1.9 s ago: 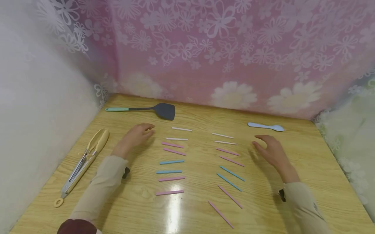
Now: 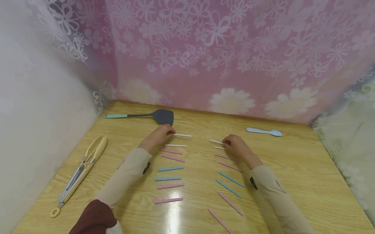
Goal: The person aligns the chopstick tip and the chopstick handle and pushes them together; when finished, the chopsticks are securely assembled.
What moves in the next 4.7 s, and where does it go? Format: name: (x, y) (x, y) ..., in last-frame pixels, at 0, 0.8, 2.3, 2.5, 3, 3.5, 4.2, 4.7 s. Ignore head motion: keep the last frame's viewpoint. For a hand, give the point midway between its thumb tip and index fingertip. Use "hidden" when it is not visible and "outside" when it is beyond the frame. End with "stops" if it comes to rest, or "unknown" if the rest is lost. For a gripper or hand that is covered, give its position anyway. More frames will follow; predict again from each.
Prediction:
white chopstick handle: (182, 135) (190, 136) (189, 138) (190, 137) (191, 135) (191, 133) (189, 135) (190, 137)
white chopstick tip: (220, 142) (210, 139) (206, 139) (206, 139) (207, 137) (208, 136) (207, 137) (208, 140)
left hand: (180, 134) (186, 137) (188, 138) (189, 137) (191, 136) (191, 134) (189, 135) (189, 137)
right hand: (226, 144) (217, 142) (214, 141) (214, 141) (214, 139) (215, 137) (217, 139) (216, 141)

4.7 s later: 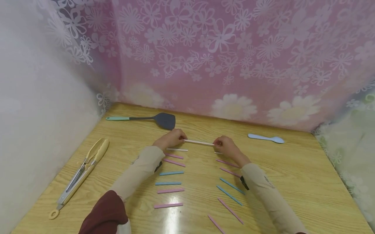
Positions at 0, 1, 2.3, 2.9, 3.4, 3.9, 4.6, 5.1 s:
white chopstick handle: (178, 150) (178, 150) (184, 149) (193, 149) (196, 149) stops
white chopstick tip: (220, 153) (220, 153) (222, 153) (211, 152) (211, 151) (209, 151) (208, 150) (207, 147)
left hand: (191, 141) (189, 140) (186, 149) (195, 149) (198, 149) stops
right hand: (218, 146) (224, 143) (226, 154) (217, 153) (216, 153) (215, 153) (213, 151) (213, 150)

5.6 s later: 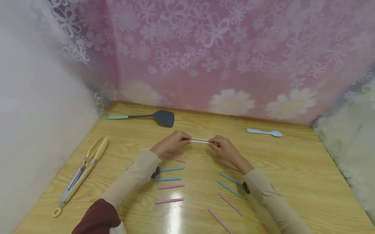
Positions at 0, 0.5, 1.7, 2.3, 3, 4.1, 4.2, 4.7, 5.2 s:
pink chopstick handle: (176, 153) (176, 153) (176, 153) (176, 153) (176, 153) (178, 152) (180, 152) (188, 151) (190, 151)
pink chopstick tip: (220, 157) (220, 157) (220, 157) (220, 157) (220, 157) (221, 156) (217, 155) (208, 155) (207, 155)
left hand: (196, 142) (195, 142) (187, 141) (187, 140) (179, 147) (181, 151) (183, 151) (191, 151) (193, 152)
right hand: (212, 144) (217, 145) (216, 146) (216, 145) (226, 152) (226, 157) (224, 157) (214, 156) (213, 155)

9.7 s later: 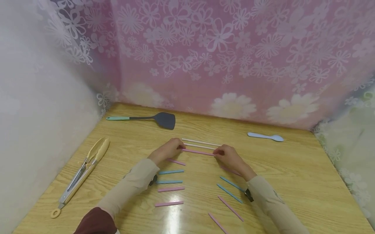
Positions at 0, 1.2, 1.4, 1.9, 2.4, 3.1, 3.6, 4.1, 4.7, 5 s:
pink chopstick handle: (176, 162) (176, 162) (177, 163) (178, 162) (187, 162) (192, 162) stops
pink chopstick tip: (231, 171) (231, 171) (226, 170) (226, 169) (216, 166) (209, 166) (208, 164) (205, 164) stops
left hand: (188, 149) (178, 161) (178, 162) (179, 161) (187, 161) (192, 161) stops
right hand: (218, 155) (232, 168) (233, 170) (231, 170) (221, 167) (214, 167) (214, 165) stops

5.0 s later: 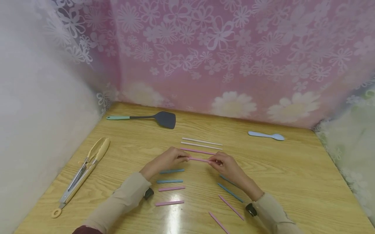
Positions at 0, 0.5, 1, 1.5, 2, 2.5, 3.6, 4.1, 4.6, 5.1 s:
left hand: (194, 159) (193, 156) (193, 155) (190, 154) (191, 156) (190, 155) (188, 155) (180, 164) (179, 171) (179, 171)
right hand: (212, 163) (214, 161) (218, 161) (217, 160) (218, 160) (217, 160) (221, 160) (230, 174) (234, 183) (233, 183)

